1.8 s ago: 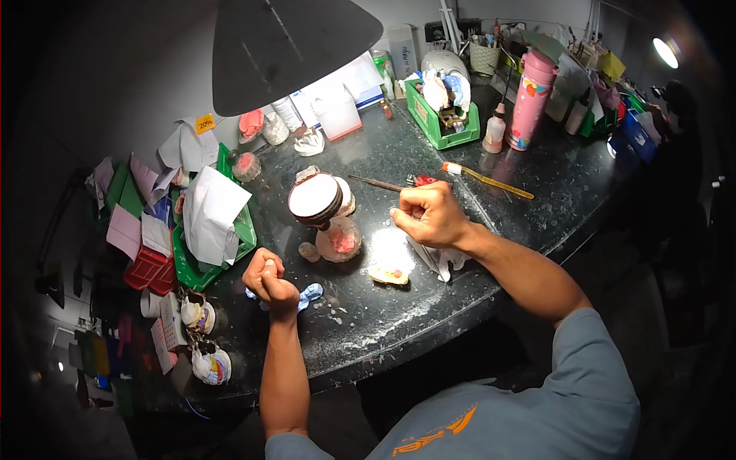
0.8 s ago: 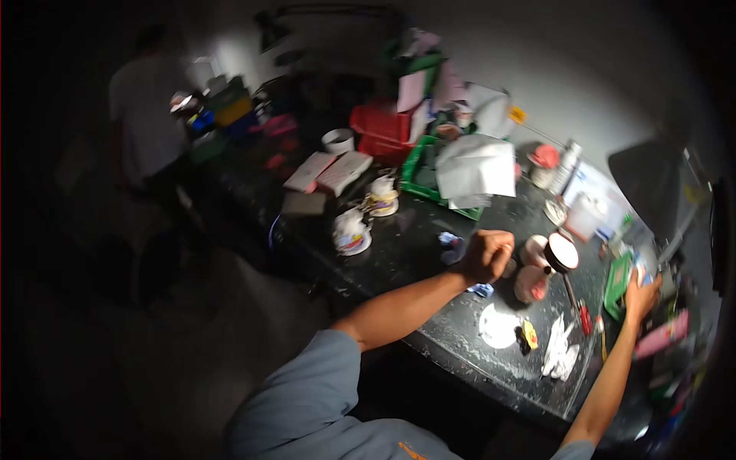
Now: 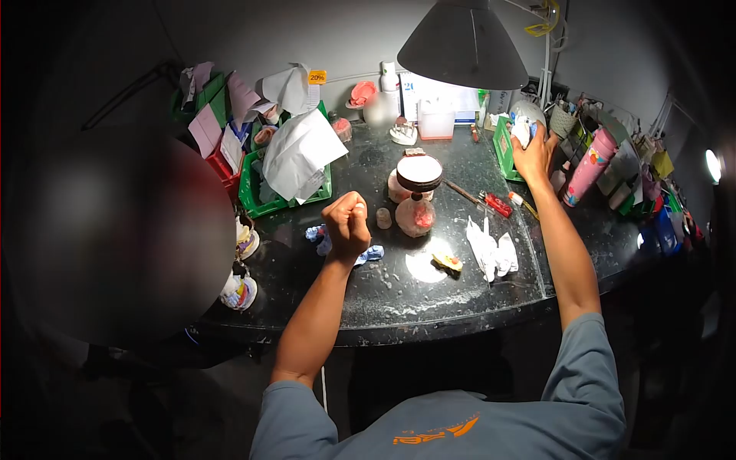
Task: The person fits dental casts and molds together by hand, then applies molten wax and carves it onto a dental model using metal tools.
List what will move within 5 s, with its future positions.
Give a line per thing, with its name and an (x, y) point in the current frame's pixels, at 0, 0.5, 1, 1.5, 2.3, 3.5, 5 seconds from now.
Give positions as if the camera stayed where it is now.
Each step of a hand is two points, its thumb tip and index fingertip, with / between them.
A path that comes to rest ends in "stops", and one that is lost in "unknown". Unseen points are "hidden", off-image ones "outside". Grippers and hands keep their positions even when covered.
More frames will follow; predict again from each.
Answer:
left hand: (359, 204)/(355, 216) (357, 205)/(354, 216) (368, 206)/(357, 224) (356, 206)/(349, 226) (260, 242)/(273, 252) unknown
right hand: (517, 137)/(540, 122) (494, 190)/(497, 182) (491, 189)/(489, 187) (488, 192)/(488, 189) (489, 191)/(488, 189) (483, 196)/(482, 193) (479, 204)/(476, 200)

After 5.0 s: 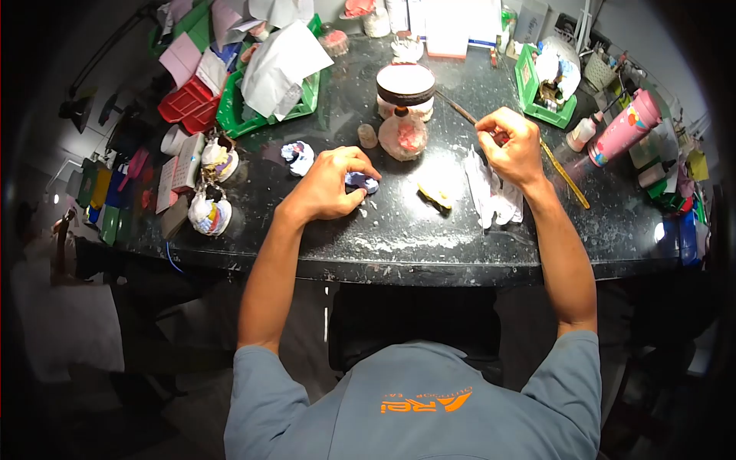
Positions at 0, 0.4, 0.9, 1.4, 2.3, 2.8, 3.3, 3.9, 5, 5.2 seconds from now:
small blue partial dental cast: (361, 182) (368, 184) (387, 197) (398, 207) stops
yellow partial dental cast: (435, 197) (435, 197) (428, 196) (421, 201) stops
left hand: (362, 193)/(375, 179) (356, 186)/(376, 170) (376, 195)/(387, 182) (385, 203)/(396, 188) (389, 203)/(401, 187) (386, 202)/(399, 185) (383, 193)/(394, 182) (359, 151)/(340, 160) (318, 137)/(320, 150) (318, 138)/(321, 148)
right hand: (484, 132)/(481, 128) (472, 162)/(469, 157) (440, 207)/(450, 191) (421, 225)/(438, 200) (424, 223)/(434, 200) (424, 223)/(435, 201) (423, 223)/(434, 201) (426, 218)/(445, 198) (449, 178)/(467, 179) (451, 178)/(470, 179)

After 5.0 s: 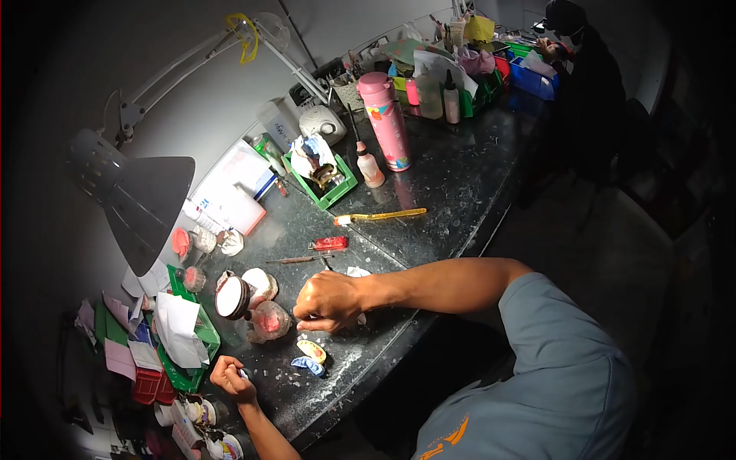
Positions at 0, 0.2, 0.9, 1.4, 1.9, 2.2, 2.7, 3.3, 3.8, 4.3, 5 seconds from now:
left hand: (229, 364)/(238, 369) (229, 365)/(238, 368) (234, 358)/(236, 359) (228, 365)/(234, 364) (228, 363)/(234, 360) (228, 369)/(228, 363) (256, 397)/(259, 392) (291, 409)/(290, 402) (296, 405)/(294, 398) (295, 404)/(292, 398) (286, 419)/(282, 415)
right hand: (303, 328)/(315, 315) (304, 326)/(316, 313) (307, 326)/(315, 315) (306, 326)/(315, 314) (307, 330)/(314, 318) (303, 324)/(308, 314) (310, 307)/(312, 303) (401, 233)/(413, 239) (423, 228)/(436, 232) (426, 227)/(436, 231) (483, 140)/(485, 141)

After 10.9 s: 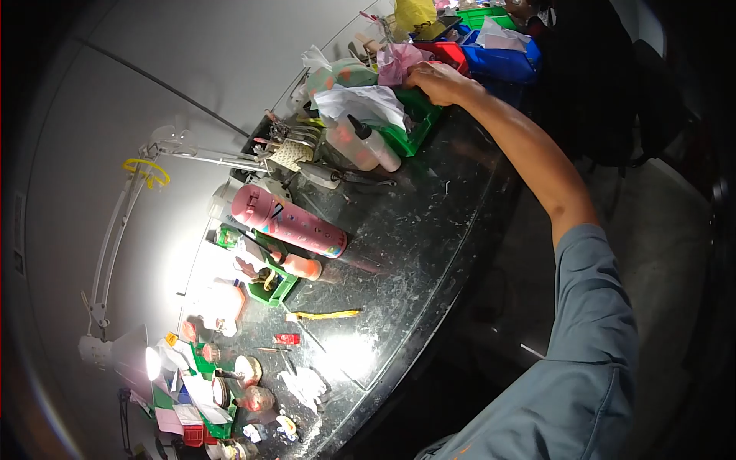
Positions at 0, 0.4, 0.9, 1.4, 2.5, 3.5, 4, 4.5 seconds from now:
blue full-arch dental model: hidden hidden (416, 60) (315, 343) (318, 412) (307, 439) stops
left hand: outside/(277, 459) outside/(278, 459) outside/(277, 459) outside/(279, 457) outside/(281, 458) (318, 448)/(295, 432) stops
right hand: (433, 93)/(405, 87) (424, 83)/(404, 83) (418, 51)/(406, 41) (321, 341)/(304, 335) (321, 412)/(307, 406) (313, 455)/(293, 429) (321, 452)/(296, 429) (320, 454)/(296, 431)

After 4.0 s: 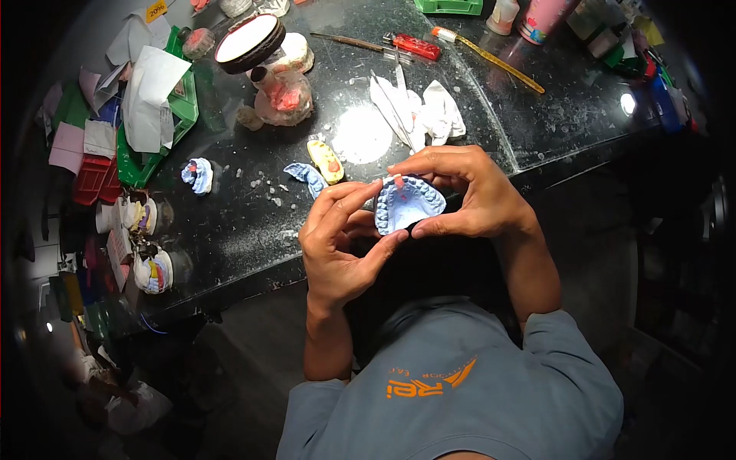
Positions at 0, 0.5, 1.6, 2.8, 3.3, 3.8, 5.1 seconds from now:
left hand: (404, 232)/(382, 182) (405, 236)/(382, 186) (388, 229)/(386, 210) (399, 240)/(384, 191) (402, 239)/(394, 204) (399, 241)/(397, 210) (399, 245)/(379, 184)
right hand: (419, 237)/(395, 171) (421, 240)/(395, 174) (422, 215)/(400, 176) (425, 206)/(403, 175) (431, 207)/(407, 184) (428, 210)/(408, 188) (418, 218)/(404, 177)

